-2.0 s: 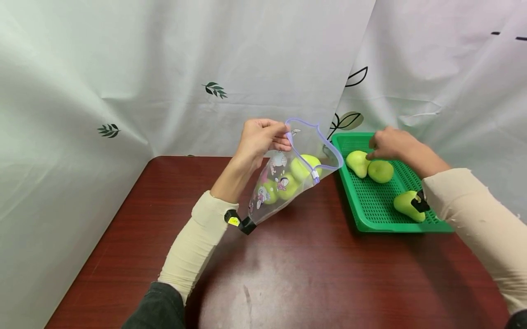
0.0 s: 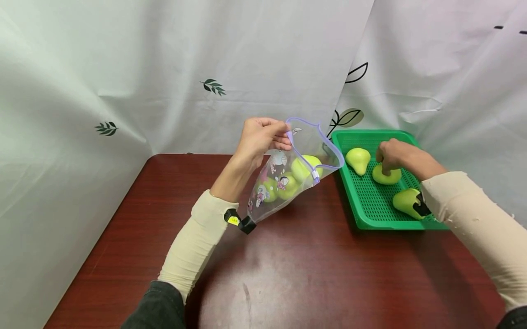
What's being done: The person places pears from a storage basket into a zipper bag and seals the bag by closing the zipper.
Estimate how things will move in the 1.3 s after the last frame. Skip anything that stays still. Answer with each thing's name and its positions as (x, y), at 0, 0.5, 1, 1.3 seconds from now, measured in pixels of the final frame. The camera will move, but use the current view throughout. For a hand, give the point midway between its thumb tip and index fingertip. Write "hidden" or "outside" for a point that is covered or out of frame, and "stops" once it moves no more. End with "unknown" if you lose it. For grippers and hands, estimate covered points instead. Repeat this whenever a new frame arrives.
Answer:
green pear: (386, 174) (389, 176) (385, 155) (379, 139)
right hand: (386, 168) (389, 170) (385, 151) (380, 132)

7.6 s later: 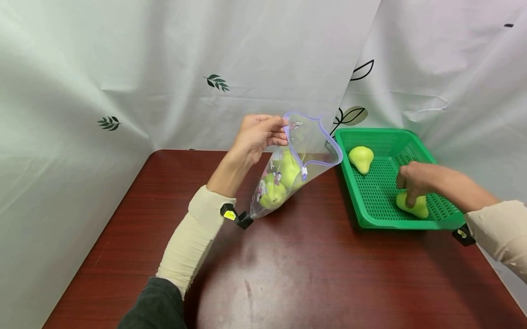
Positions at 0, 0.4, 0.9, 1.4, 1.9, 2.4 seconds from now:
green pear: (413, 204) (412, 203) (406, 199) (401, 184) (390, 160) hidden
right hand: (412, 198) (413, 194) (410, 191) (400, 184) (387, 157) unknown

